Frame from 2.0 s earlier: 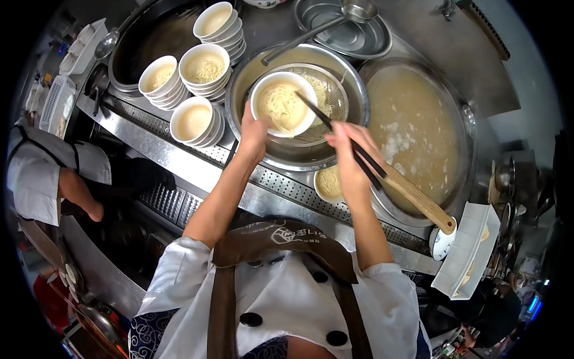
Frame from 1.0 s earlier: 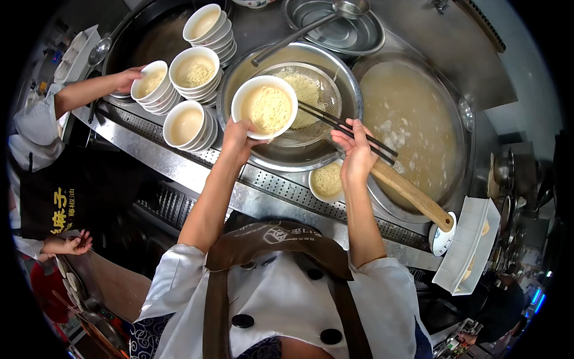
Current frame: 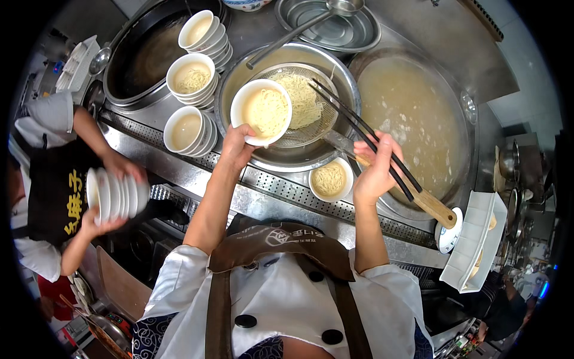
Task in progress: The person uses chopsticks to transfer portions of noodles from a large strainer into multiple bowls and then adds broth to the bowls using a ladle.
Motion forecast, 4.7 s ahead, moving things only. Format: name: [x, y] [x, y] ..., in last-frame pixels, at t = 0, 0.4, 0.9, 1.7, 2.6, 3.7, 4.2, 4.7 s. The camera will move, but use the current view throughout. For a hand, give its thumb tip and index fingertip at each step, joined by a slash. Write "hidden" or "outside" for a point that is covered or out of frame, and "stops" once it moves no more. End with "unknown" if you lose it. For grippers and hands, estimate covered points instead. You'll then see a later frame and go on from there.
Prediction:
long black chopsticks: [366, 136] [341, 149] [329, 148] [324, 163] [342, 131] [401, 163] [333, 138] [315, 115]
small white bowl: [261, 111] [258, 112] [259, 109] [269, 111] [264, 98] [333, 184] [332, 187] [181, 132]
left hand: [254, 132]/[256, 116] [252, 132]/[259, 120] [253, 131]/[260, 119] [261, 131]/[269, 120] [235, 92]/[240, 87] [322, 185]/[311, 177] [322, 188]/[318, 178] [181, 152]/[180, 139]
right hand: [388, 138]/[377, 134] [351, 162]/[344, 152] [339, 167]/[334, 155] [334, 173]/[329, 166] [363, 117]/[351, 124] [438, 161]/[424, 160] [335, 140]/[335, 134] [314, 114]/[312, 109]

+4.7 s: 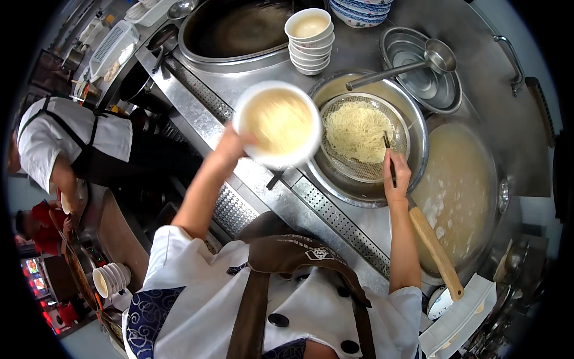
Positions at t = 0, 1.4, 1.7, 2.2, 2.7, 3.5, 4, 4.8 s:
long black chopsticks: [390, 158] [485, 115] [392, 170] [409, 162] [501, 144] hidden [424, 185] [436, 164]
small white bowl: [277, 123] [268, 71] stops
small white bowl: hidden [260, 102] [298, 112] [331, 121] [344, 111] [374, 126] [366, 131] [335, 105]
left hand: [258, 139]/[258, 124] [239, 101]/[250, 77] [275, 124]/[278, 100] [302, 137]/[314, 100] [314, 125]/[329, 89] [357, 130]/[358, 117] [346, 137]/[355, 129] [320, 117]/[324, 107]
right hand: [389, 157]/[389, 151] [511, 157]/[505, 147] [391, 168]/[392, 163] [420, 165]/[414, 161] [513, 169]/[509, 159] unknown

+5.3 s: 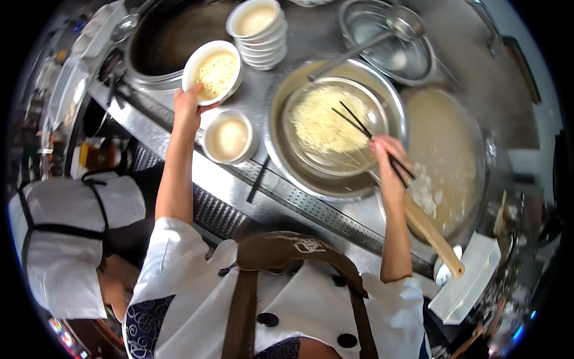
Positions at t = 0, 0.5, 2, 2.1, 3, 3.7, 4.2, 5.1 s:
long black chopsticks: [374, 141] [378, 138] hidden hidden [399, 109] [399, 171] [379, 161] [393, 135]
small white bowl: [212, 73] [204, 82] [212, 88] [212, 88] [212, 88] [212, 88] hidden hidden
small white bowl: [227, 136] [227, 136] [275, 109] [302, 113] [298, 133] [191, 78] [202, 76] [202, 79]
left hand: [204, 82]/[208, 81] [193, 85]/[187, 93] [256, 122]/[253, 99] [284, 123]/[283, 104] [278, 142]/[282, 121] [175, 88]/[178, 89] [186, 82]/[184, 87] [216, 143]/[221, 129]

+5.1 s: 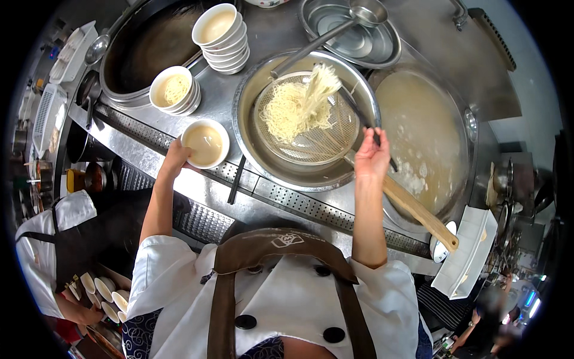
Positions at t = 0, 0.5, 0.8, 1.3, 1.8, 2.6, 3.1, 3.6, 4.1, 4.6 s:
long black chopsticks: [363, 118] [490, 59] [514, 53] [482, 72] [370, 141] [362, 120] [509, 58] [344, 146] [331, 156] [343, 143]
small white bowl: [205, 144] [202, 125] [204, 123] [281, 117] [260, 118] [275, 117] [271, 122] [264, 121] [270, 123] [172, 84]
left hand: [193, 151]/[196, 137] [178, 145]/[192, 109] [185, 139]/[181, 103] [273, 132]/[273, 114] [246, 136]/[245, 110] [261, 136]/[259, 113] [259, 137]/[255, 116] [252, 138]/[246, 117] [257, 142]/[252, 118] [162, 96]/[163, 96]
right hand: [386, 132]/[379, 129] [508, 103]/[503, 95] [527, 85]/[521, 73] [501, 86]/[482, 65] [378, 140]/[370, 136] [392, 132]/[383, 131] [530, 97]/[523, 81] [367, 146]/[356, 144] [331, 156]/[331, 154] [351, 145]/[350, 142]

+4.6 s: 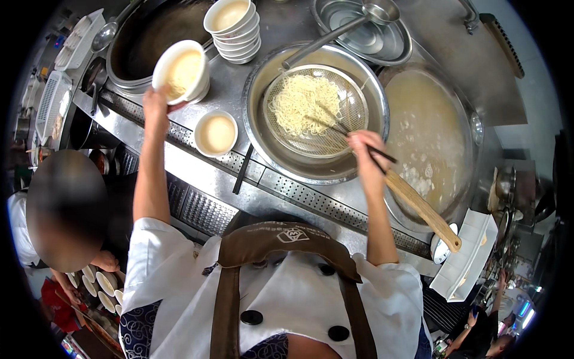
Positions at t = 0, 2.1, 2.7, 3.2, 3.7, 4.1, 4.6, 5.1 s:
long black chopsticks: [352, 136] hidden [359, 136] [402, 74] [374, 155] [381, 150] [357, 132] [384, 100]
small white bowl: [215, 133] [320, 106] [281, 107] [287, 115] [292, 114] [282, 110] [266, 105] [270, 107]
left hand: [170, 84]/[170, 85] [303, 118]/[305, 105] [262, 123]/[265, 110] [274, 126]/[274, 118] [278, 131]/[278, 117] [271, 129]/[273, 115] [255, 127]/[256, 112] [259, 123]/[255, 107]

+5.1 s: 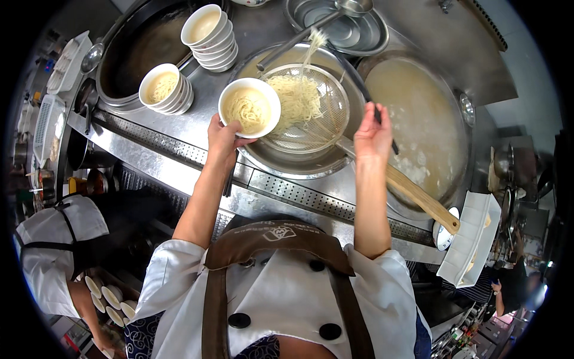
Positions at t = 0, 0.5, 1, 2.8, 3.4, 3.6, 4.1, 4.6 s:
long black chopsticks: [361, 88] [422, 60] [345, 165] [341, 114] [368, 96] [429, 60] [432, 58] hidden
small white bowl: [249, 108] [279, 104] [288, 113] [157, 81] stops
small white bowl: [202, 24] [202, 24] [202, 24] [201, 25] [211, 18] [220, 1] [206, 19] [265, 110]
left hand: [240, 125]/[236, 110] [268, 120]/[265, 108] [276, 127]/[272, 108] [198, 36]/[195, 42] [185, 15]/outside [187, 15]/outside [179, 39]/[199, 3] [251, 122]/[253, 104]
right hand: [386, 109]/[379, 107] [452, 83]/[437, 75] [337, 157]/[338, 154] [348, 110]/[345, 111] [390, 109]/[383, 105] [457, 85]/[448, 75] [467, 85]/[457, 72] unknown

